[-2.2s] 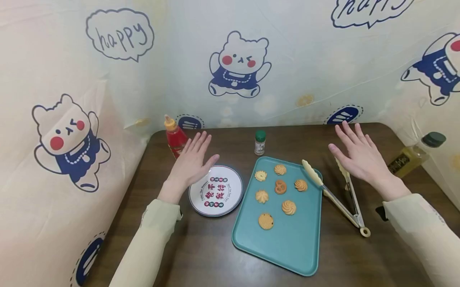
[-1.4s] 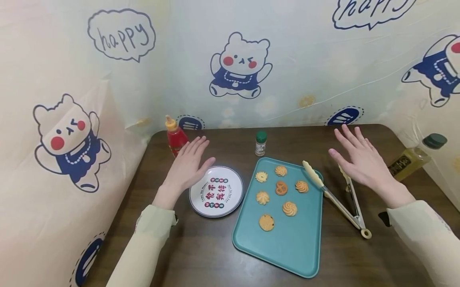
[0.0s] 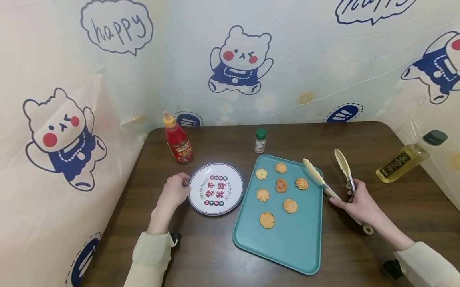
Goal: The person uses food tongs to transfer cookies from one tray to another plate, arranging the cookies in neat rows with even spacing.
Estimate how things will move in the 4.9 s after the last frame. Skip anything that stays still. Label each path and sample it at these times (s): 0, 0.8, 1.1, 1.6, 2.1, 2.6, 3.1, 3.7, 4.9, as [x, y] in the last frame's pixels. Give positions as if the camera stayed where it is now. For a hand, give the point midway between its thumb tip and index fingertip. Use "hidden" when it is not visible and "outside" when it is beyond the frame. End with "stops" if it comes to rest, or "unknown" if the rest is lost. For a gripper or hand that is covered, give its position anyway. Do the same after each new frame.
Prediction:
metal tongs with cream tips: [344, 193] [345, 181] [338, 190] [334, 195] [334, 195] [333, 195] [329, 189] [304, 177] [245, 170]
golden swirl cookie: [302, 183] [302, 183] [302, 183] [302, 183] [302, 182] [301, 182] [298, 178] [277, 169] [222, 170]
right hand: [336, 192] [342, 186] [338, 192] [331, 197] [332, 197] [332, 196] [327, 191] [303, 180] [243, 173]

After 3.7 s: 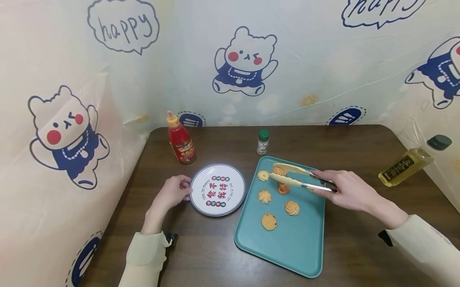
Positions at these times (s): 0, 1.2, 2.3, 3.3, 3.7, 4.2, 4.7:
metal tongs with cream tips: [308, 179] [249, 172] [236, 174] [239, 170] [263, 165] [300, 168] [314, 174]
golden swirl cookie: [280, 171] [224, 170] [212, 173] stops
right hand: [306, 182] [246, 174] [231, 175] [235, 171] [259, 166] [298, 168] [312, 175]

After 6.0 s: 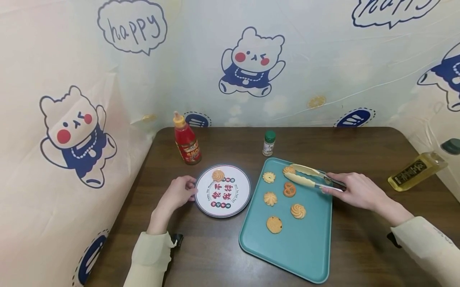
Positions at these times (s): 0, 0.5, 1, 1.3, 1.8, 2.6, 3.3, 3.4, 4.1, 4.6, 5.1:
metal tongs with cream tips: [321, 180] [321, 180] [315, 176] [309, 174] [293, 172] [274, 173] [261, 175] [261, 175] [259, 176] [259, 177] [268, 173]
golden swirl cookie: [290, 171] [289, 170] [284, 167] [277, 166] [262, 166] [245, 170] [234, 173] stops
right hand: [319, 182] [319, 181] [314, 178] [307, 176] [292, 175] [273, 176] [260, 177] [259, 177] [258, 178] [257, 179] [266, 175]

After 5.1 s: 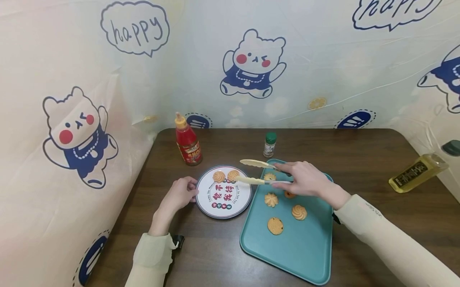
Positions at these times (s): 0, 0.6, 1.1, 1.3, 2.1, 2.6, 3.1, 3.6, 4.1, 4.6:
metal tongs with cream tips: [269, 174] [294, 173] [301, 180] [300, 182] [299, 184] [299, 183] [295, 179] [274, 176] [252, 179] [239, 184]
pale yellow cookie: [270, 178] [270, 178] [270, 178] [270, 178] [270, 178] [270, 178] [264, 173] [244, 174] [224, 178] [211, 186]
right hand: [267, 176] [290, 175] [298, 182] [298, 183] [298, 185] [298, 184] [293, 181] [272, 179] [252, 181] [237, 185]

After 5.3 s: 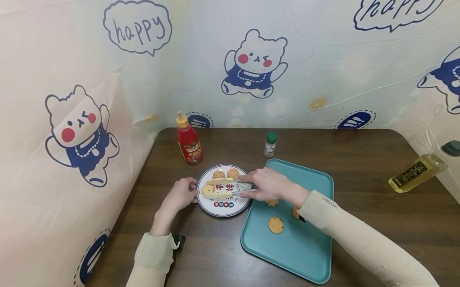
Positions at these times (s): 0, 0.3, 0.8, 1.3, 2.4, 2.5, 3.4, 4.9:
metal tongs with cream tips: [235, 187] [235, 187] [235, 186] [255, 177] [312, 190] [315, 191] [323, 195] [294, 183]
brown pretzel-shaped cookie: [291, 191] [291, 191] [291, 191] [291, 191] [291, 191] [291, 191] [291, 189] [264, 180]
right hand: [232, 188] [232, 189] [233, 187] [253, 180] [311, 192] [313, 192] [320, 197] [293, 185]

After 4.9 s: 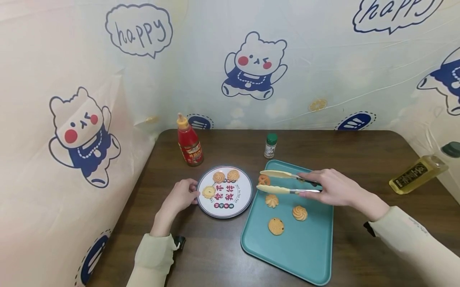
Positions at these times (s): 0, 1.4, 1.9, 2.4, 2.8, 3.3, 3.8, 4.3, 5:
metal tongs with cream tips: [294, 184] [255, 187] [252, 187] [252, 187] [253, 188] [262, 185] [281, 187] [300, 198] [304, 201]
brown pretzel-shaped cookie: [264, 181] [229, 188] stops
right hand: [293, 186] [253, 189] [250, 189] [250, 189] [250, 189] [261, 186] [280, 189] [298, 199] [301, 202]

